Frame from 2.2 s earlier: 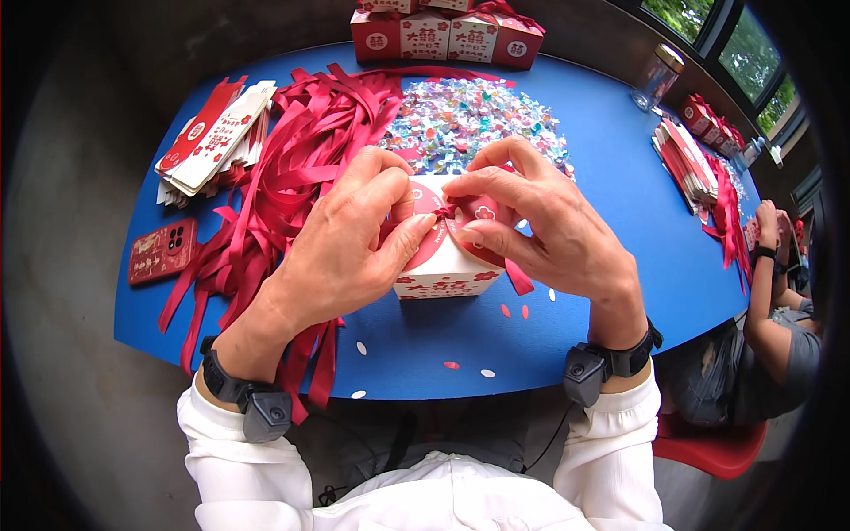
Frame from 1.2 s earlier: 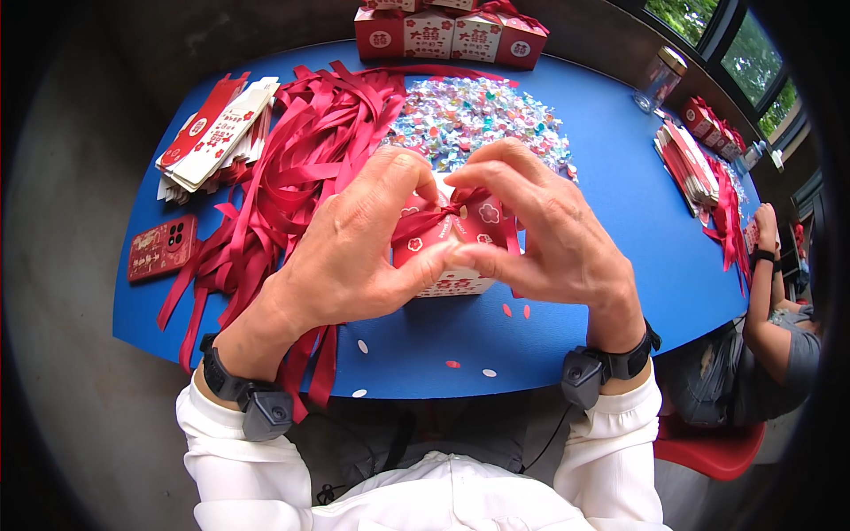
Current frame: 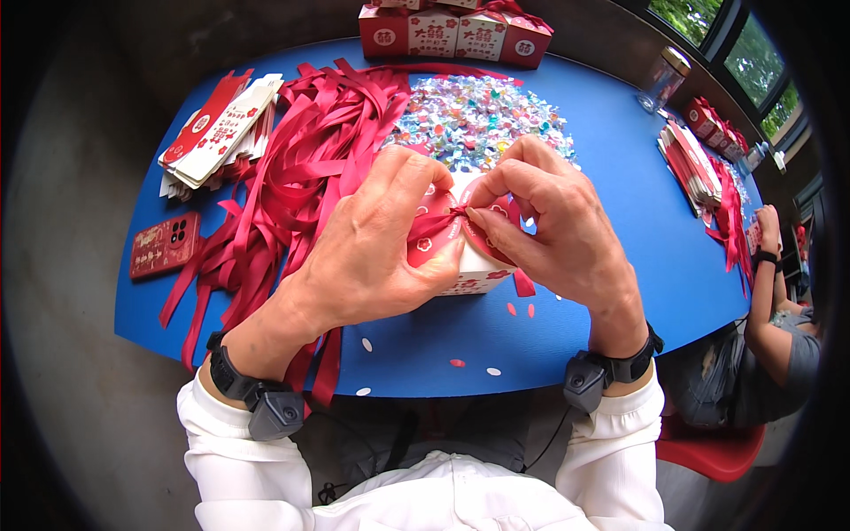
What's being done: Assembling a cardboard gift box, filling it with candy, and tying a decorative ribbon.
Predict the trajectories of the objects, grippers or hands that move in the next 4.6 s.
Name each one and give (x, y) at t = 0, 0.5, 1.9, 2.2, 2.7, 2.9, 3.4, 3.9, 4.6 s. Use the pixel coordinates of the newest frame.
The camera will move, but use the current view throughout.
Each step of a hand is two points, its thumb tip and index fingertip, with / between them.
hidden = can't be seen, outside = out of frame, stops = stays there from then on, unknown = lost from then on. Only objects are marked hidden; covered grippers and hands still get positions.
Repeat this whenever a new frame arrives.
left hand: (434, 238)/(439, 182) (432, 240)/(437, 190) (435, 225)/(445, 191) (425, 248)/(441, 181) (429, 241)/(437, 183) (432, 242)/(433, 187) (453, 257)/(423, 233) (417, 234)/(408, 232) (411, 231)/(397, 232)
right hand: (479, 216)/(478, 194) (474, 218)/(484, 210) (470, 228)/(480, 193) (466, 256)/(476, 190) (469, 256)/(476, 192) (465, 271)/(468, 190) (467, 269)/(467, 191) (469, 269)/(466, 192) (472, 213)/(470, 178)

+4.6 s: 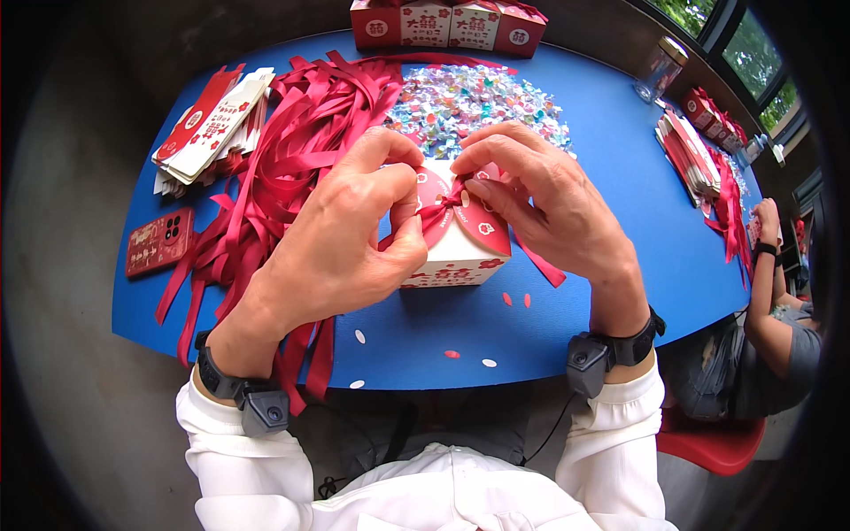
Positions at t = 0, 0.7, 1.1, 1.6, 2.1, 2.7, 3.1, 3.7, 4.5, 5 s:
left hand: (400, 219)/(385, 221) (423, 212)/(397, 210) (423, 207)/(400, 204) (423, 202)/(397, 200) (404, 182)/(379, 184) (396, 186)/(369, 189) (395, 196)/(366, 194) (398, 200)/(363, 195) (397, 202)/(369, 197) (406, 182)/(386, 212)
right hand: (463, 200)/(460, 164) (472, 183)/(479, 176) (469, 188)/(477, 167) (458, 212)/(452, 190) (483, 180)/(475, 167) (499, 171)/(490, 165) (503, 168)/(495, 163) (534, 226)/(517, 223) (446, 165)/(432, 129) (459, 199)/(457, 195)

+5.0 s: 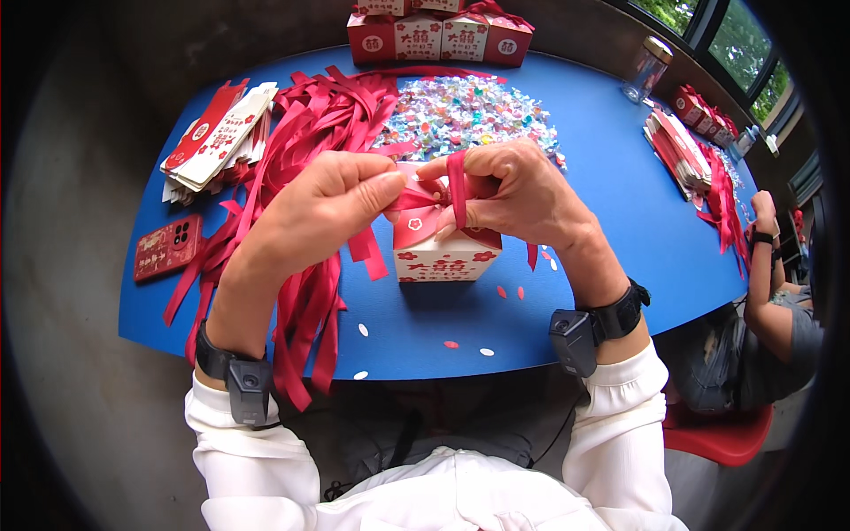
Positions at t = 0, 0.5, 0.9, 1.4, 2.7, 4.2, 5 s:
red and white gift box: (445, 228) (447, 230) (448, 230) (449, 227) (449, 232) (461, 241) (458, 242)
left hand: (404, 178)/(387, 206) (410, 199)/(452, 176) (405, 189)/(436, 165) (381, 173)/(399, 188) (376, 189)/(434, 180) (442, 201)/(454, 188) (433, 192)/(445, 181)
right hand: (451, 194)/(450, 192) (457, 197)/(441, 176) (453, 200)/(437, 178) (442, 202)/(430, 172) (450, 195)/(441, 176) (450, 201)/(457, 178) (454, 201)/(462, 186)

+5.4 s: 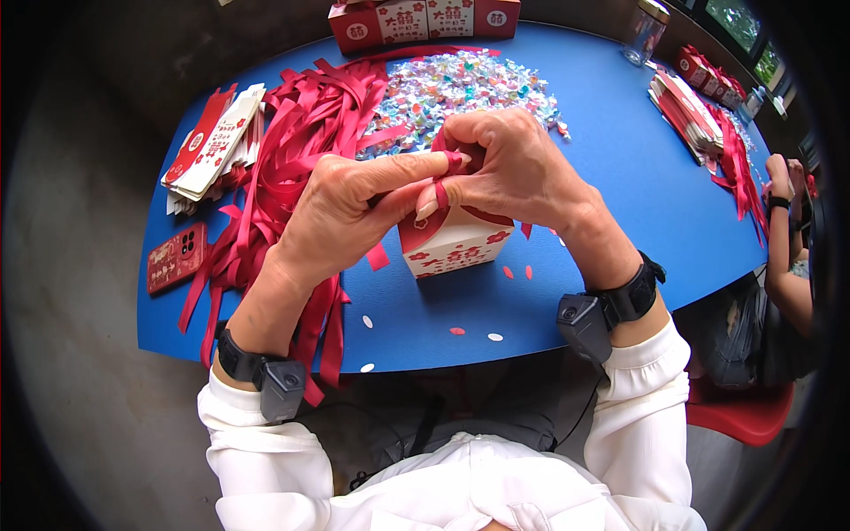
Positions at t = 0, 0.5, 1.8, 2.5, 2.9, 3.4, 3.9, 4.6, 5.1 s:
red satin ribbon: (448, 173) (440, 189) (438, 183) (432, 190) (433, 189) (432, 191) (431, 194) (436, 187) (440, 187)
left hand: (416, 189)/(436, 156) (426, 202)/(434, 169) (412, 193)/(410, 185) (401, 211)/(392, 205) (401, 208)/(382, 212) (398, 216)/(371, 221) (394, 224)/(364, 225) (368, 248)/(392, 152) (388, 281)/(398, 184)
right hand: (421, 185)/(443, 157) (434, 195)/(435, 167) (452, 183)/(442, 174) (461, 169)/(465, 161) (473, 163)/(476, 160) (471, 163)/(476, 162) (469, 163)/(472, 163) (512, 262)/(446, 91) (521, 249)/(472, 78)

